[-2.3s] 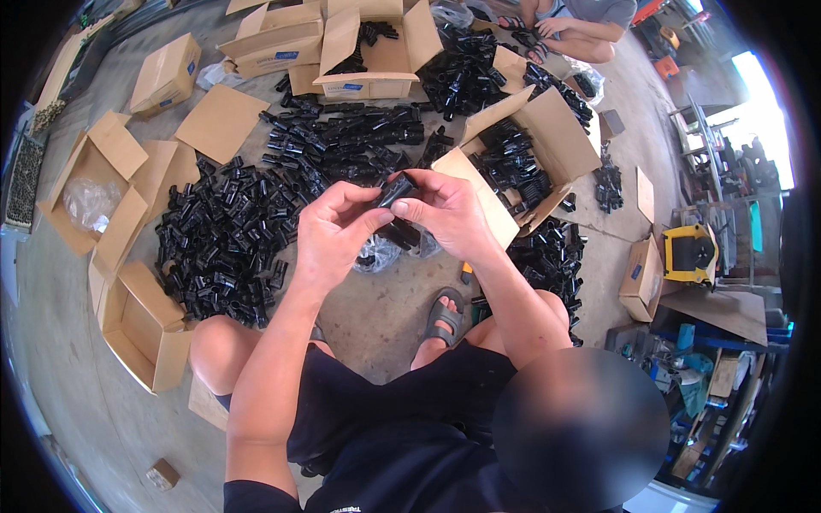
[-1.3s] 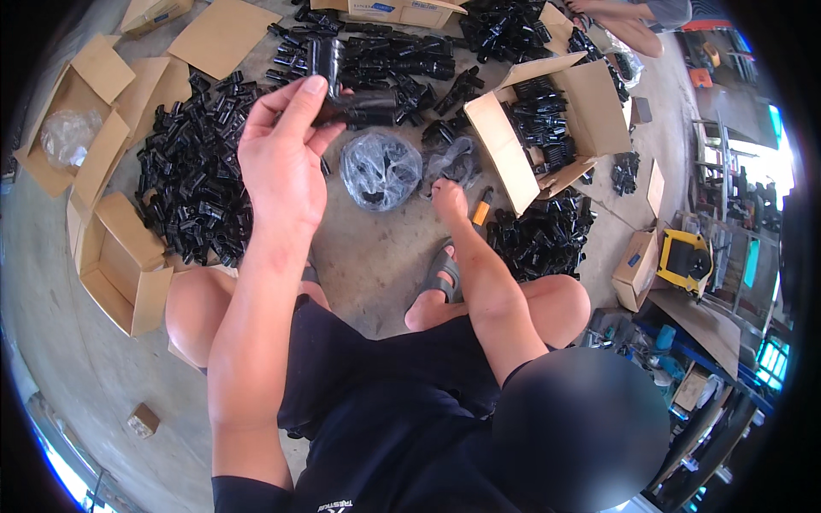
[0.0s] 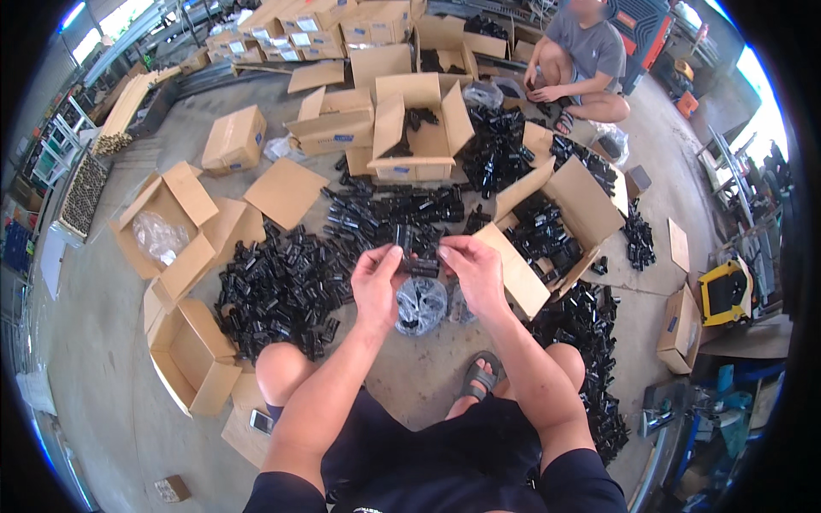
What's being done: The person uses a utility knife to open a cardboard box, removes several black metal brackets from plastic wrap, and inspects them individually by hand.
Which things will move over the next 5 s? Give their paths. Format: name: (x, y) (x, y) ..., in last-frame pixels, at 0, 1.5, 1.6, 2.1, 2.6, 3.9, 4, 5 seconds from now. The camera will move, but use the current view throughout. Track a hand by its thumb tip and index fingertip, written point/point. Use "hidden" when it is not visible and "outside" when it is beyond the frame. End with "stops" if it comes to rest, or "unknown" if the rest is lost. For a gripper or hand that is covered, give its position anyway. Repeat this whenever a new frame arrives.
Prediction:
black metal pipe joint bracket: (409, 256) (420, 243) (418, 243) (421, 242) (418, 241) (415, 242) (416, 242) (402, 244)
left hand: (395, 252)/(394, 250) (416, 252)/(409, 247) (414, 250)/(408, 246) (415, 249)/(410, 245) (414, 249)/(408, 244) (411, 251)/(405, 246) (412, 251)/(406, 247) (394, 250)/(392, 246)
right hand: (442, 250)/(440, 242) (429, 252)/(429, 254) (428, 248)/(425, 252) (432, 248)/(428, 249) (429, 247)/(423, 249) (425, 248)/(423, 249) (426, 248)/(423, 250) (415, 249)/(414, 252)

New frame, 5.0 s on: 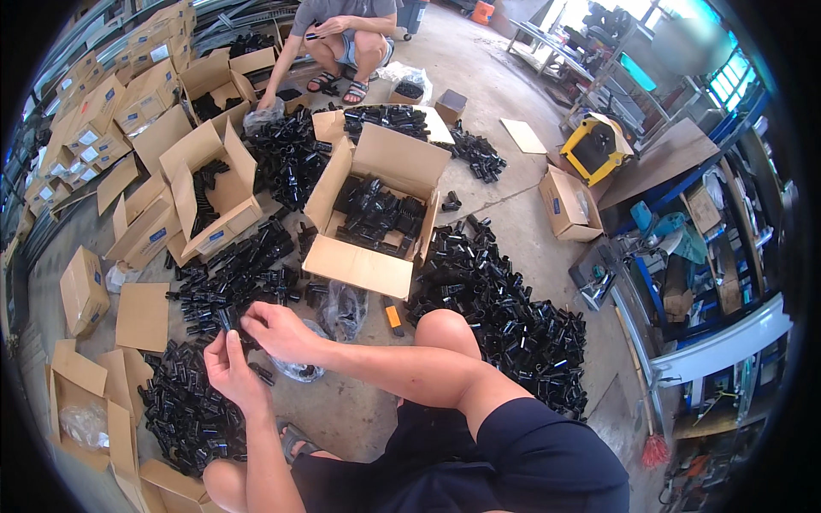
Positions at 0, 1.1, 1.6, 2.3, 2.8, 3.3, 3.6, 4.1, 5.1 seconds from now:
black metal pipe joint bracket: (232, 326) (238, 341) (247, 321) (249, 323) (250, 335) (241, 330) stops
left hand: (229, 336)/(226, 332) (214, 334)/(222, 337) (249, 338)/(237, 316) (249, 344)/(238, 325) (243, 344)/(239, 326) (236, 338)/(223, 325) (245, 336)/(232, 331) (243, 336)/(231, 330) (240, 340)/(230, 338)
right hand: (245, 323)/(248, 324) (251, 353)/(230, 333) (247, 334)/(247, 318) (249, 341)/(245, 314) (244, 327)/(243, 308) (253, 322)/(251, 320) stops

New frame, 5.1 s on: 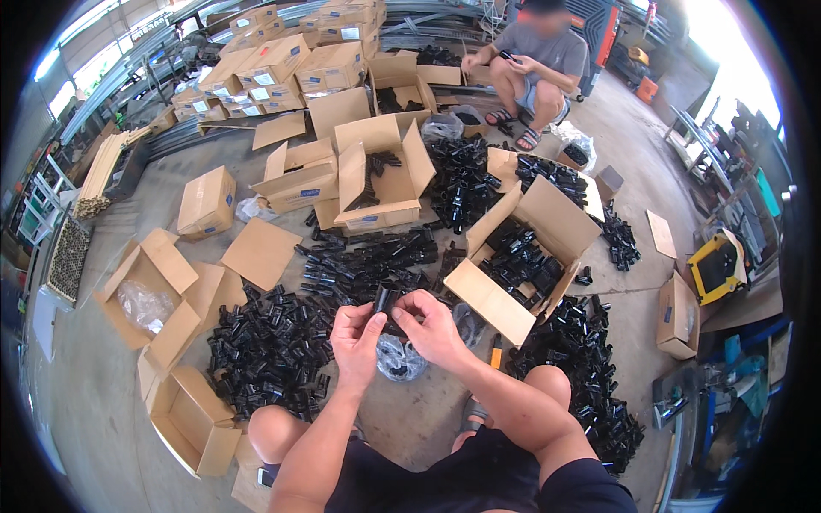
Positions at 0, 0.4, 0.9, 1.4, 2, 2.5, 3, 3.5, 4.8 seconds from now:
black metal pipe joint bracket: (385, 308) (360, 305) (446, 277) (615, 320) hidden hidden hidden hidden hidden
left hand: (380, 316)/(370, 310) (351, 310)/(344, 295) (364, 310)/(367, 297) (373, 321)/(379, 311) (377, 319)/(386, 312) (367, 321)/(377, 315) (376, 322)/(387, 316) (380, 326)/(389, 318) (390, 334)/(396, 330)
right hand: (397, 311)/(398, 310) (379, 320)/(380, 306) (449, 280)/(455, 266) (616, 329)/(621, 330) unknown

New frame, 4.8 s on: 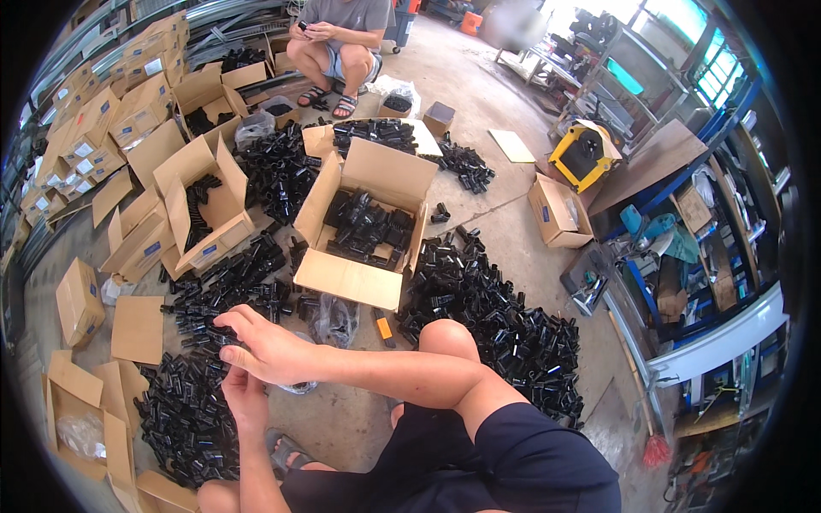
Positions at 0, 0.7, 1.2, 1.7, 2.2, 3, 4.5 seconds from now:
left hand: (257, 361)/(261, 354) (247, 361)/(254, 363) (241, 365)/(249, 370) (271, 357)/(287, 369) (271, 359)/(286, 369) stops
right hand: (228, 352)/(222, 320) (229, 368)/(217, 328) (227, 327)/(239, 349) (644, 464)/(509, 509) (649, 474)/(514, 511) (640, 492)/outside (645, 487)/outside

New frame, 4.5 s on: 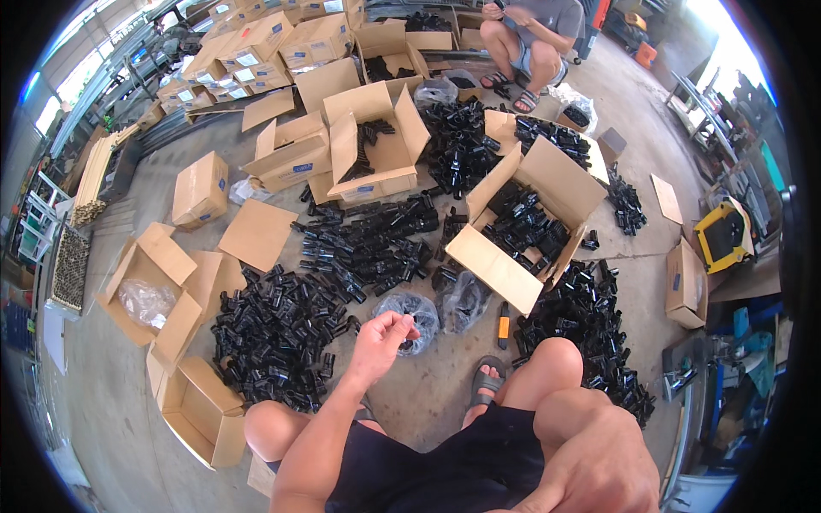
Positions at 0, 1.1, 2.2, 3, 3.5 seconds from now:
left hand: (409, 319)/(415, 332) (404, 316)/(413, 314) (371, 305)/(380, 313) (387, 318)/(390, 311) (318, 317)/(338, 312)

